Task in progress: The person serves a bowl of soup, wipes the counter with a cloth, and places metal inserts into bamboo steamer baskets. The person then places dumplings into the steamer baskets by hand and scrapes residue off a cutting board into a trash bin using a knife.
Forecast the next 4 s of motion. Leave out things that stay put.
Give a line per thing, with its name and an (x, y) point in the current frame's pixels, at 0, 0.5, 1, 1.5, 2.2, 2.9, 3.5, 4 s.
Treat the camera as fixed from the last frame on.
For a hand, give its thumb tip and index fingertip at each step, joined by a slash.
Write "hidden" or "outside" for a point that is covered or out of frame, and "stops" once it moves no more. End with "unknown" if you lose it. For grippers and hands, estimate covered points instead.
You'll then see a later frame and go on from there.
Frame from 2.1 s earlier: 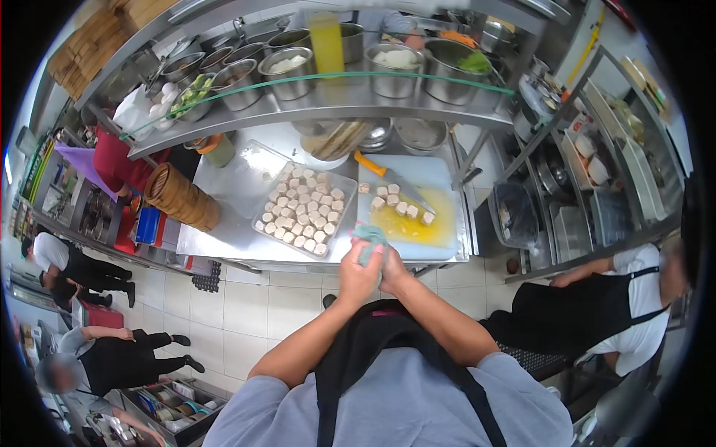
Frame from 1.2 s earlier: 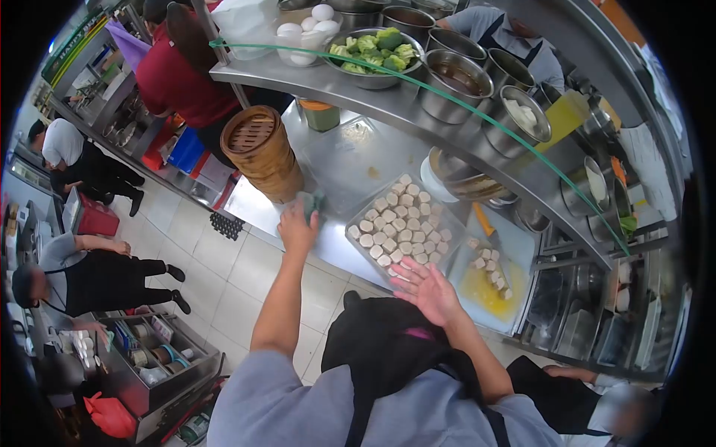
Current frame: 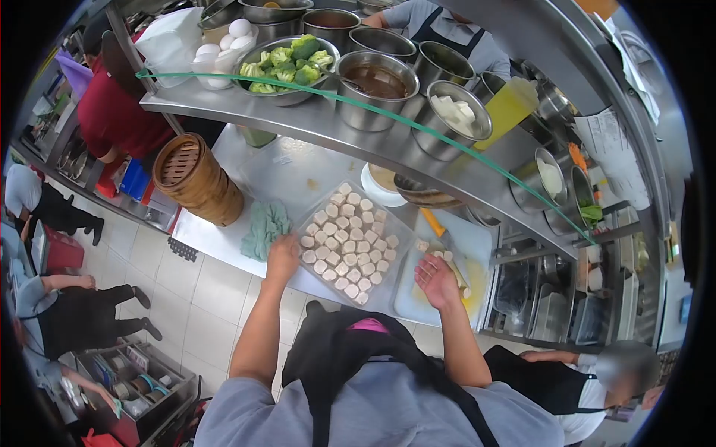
white bowl of soup on a saucer: (386, 183) (386, 183) (385, 193) (379, 189) (348, 181) (223, 314) (123, 391) (97, 402)
left hand: (295, 244)/(296, 235) (327, 191)/(326, 185) (362, 154)/(364, 157) (354, 147)/(359, 149) (317, 168)/(319, 163) (191, 338)/(190, 323) (120, 414)/(119, 406) (104, 421)/(105, 419)
right hand: (438, 258)/(426, 257) (421, 206)/(418, 205) (406, 196)/(403, 191) (409, 182)/(405, 178) (379, 183)/(376, 178) (246, 298)/(244, 282) (115, 372)/(116, 362) (84, 387)/(86, 386)

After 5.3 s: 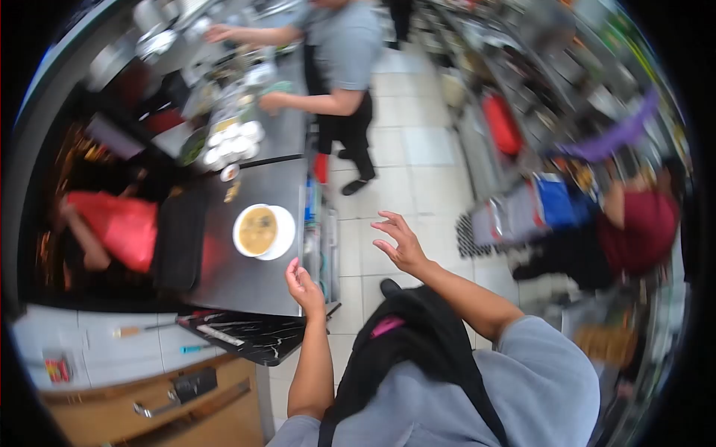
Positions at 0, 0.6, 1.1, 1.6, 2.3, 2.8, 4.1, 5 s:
green cloth: (575, 377) (575, 377) (575, 377) (575, 377) (575, 377) (575, 381) (596, 408) (596, 408)
stack of bamboo steamer baskets: (604, 344) (604, 344) (604, 344) (604, 344) (604, 344) (604, 344) (604, 344) (600, 380)
bamboo steamer basket: (629, 345) (629, 345) (629, 345) (629, 345) (629, 345) (629, 345) (629, 345) (616, 385)
left hand: (299, 270)/(295, 262) (388, 368)/(387, 361) (476, 391)/(470, 386) (613, 398)/(616, 396) (641, 342)/(643, 331) (580, 383)/(588, 367) (608, 400)/(610, 397) (621, 379)/(623, 368)
right hand: (375, 246)/(374, 226) (524, 404)/(527, 394) outside outside outside outside outside outside

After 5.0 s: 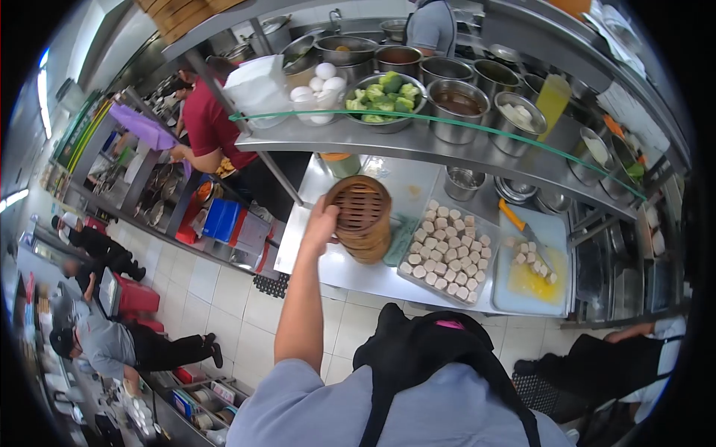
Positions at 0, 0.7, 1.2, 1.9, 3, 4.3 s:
green cloth: (398, 239) (407, 233) (435, 243) (311, 246) (296, 233) (288, 256)
left hand: (336, 206)/(334, 194) (417, 242)/(415, 228) (433, 256)/(431, 254) (324, 256)/(322, 247) (315, 234)/(317, 223) (301, 273)/(300, 259)
right hand: (493, 379)/(492, 378) (494, 375)/(492, 372) (497, 383)/(494, 382) (506, 358)/(502, 360) (491, 363)/(490, 355) (484, 371)/(483, 372)

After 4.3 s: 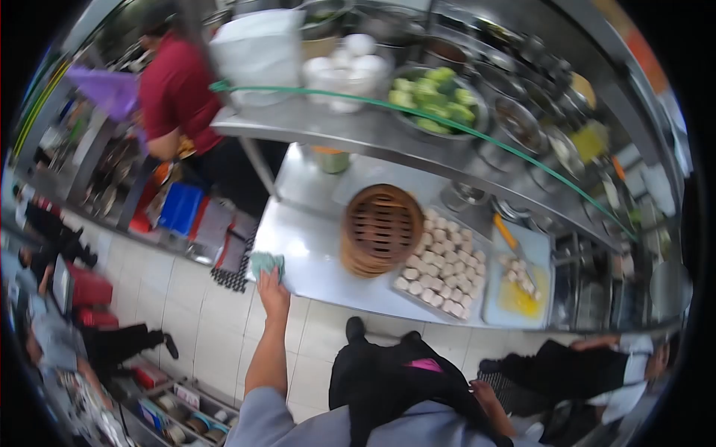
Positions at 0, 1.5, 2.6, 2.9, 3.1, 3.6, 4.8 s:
green cloth: (266, 266) (373, 299) stops
bamboo steamer basket: (383, 222) (383, 222) (383, 222) (383, 222) (383, 222) hidden (309, 225)
stack of perforated metal inserts: hidden hidden hidden hidden hidden (625, 305) (477, 319)
right hand: (472, 382)/(469, 383) (484, 361)/(478, 360) (496, 355)/(492, 351) (542, 317)/(535, 311) (565, 307)/(557, 295) (627, 305)/(615, 263) (497, 316)/(486, 287)

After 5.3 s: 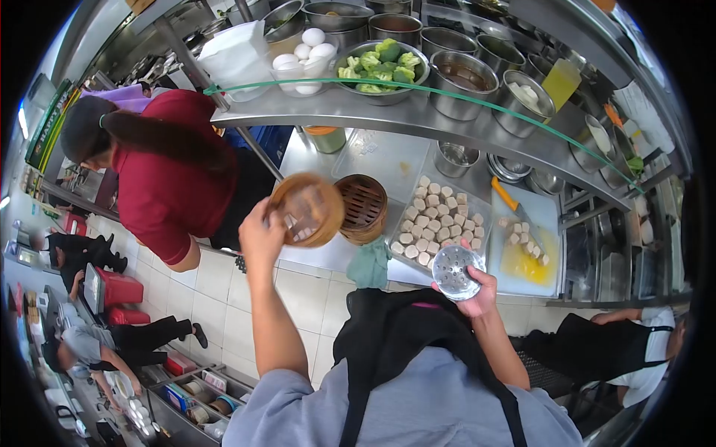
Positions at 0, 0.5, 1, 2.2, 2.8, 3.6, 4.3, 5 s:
bamboo steamer basket: (305, 210) (294, 242) stops
bamboo steamer basket: (360, 202) (360, 202) (372, 197) (339, 248) stops
bamboo steamer basket: hidden hidden hidden (378, 201) (383, 194) (343, 191) (332, 187) (330, 198)
stack of perforated metal inserts: (458, 272) (455, 272) (462, 277) (458, 274) (463, 279) (463, 275) (441, 267) (389, 241)
left hand: (274, 212)/(275, 199) (306, 236)/(288, 218) (381, 230)/(368, 214) (343, 276)/(336, 265) (384, 223)/(370, 206) (346, 202)/(334, 199) (337, 206)/(324, 198) (330, 217)/(326, 207)
right hand: (472, 268)/(463, 241) (471, 267)/(461, 241) (478, 273)/(468, 247) (471, 273)/(461, 246) (477, 277)/(468, 250) (477, 269)/(467, 249) (455, 263)/(440, 249) (400, 237)/(386, 225)

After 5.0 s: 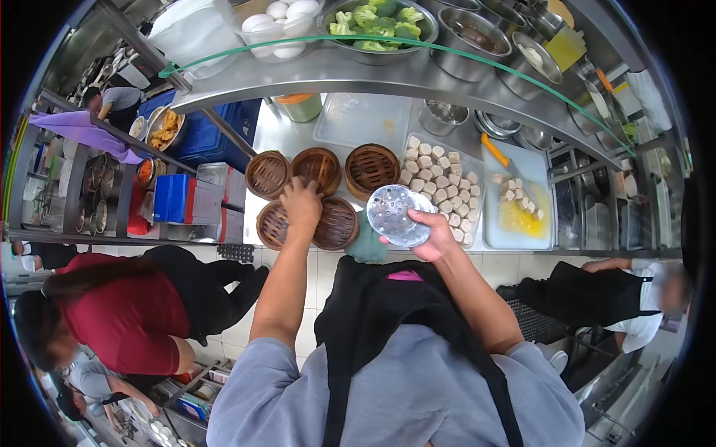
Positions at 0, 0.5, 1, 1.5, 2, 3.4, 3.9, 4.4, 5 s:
stack of perforated metal inserts: (399, 216) (371, 223) (367, 212) (367, 213) (360, 225) (385, 230) hidden hidden hidden
perforated metal insert: hidden hidden (349, 196) (267, 174) stops
left hand: (320, 193)/(314, 183) (308, 172)/(311, 176) (332, 193)/(332, 193) (268, 182)/(264, 180) (276, 207)/(276, 206) (379, 226)/(381, 219) unknown
right hand: (413, 211)/(392, 197) (379, 213)/(363, 197) (370, 199)/(356, 185) (373, 204)/(357, 188) (364, 209)/(346, 200) (396, 225)/(387, 200) (498, 222)/(477, 206) (536, 239)/(524, 228) (537, 219)/(543, 211)

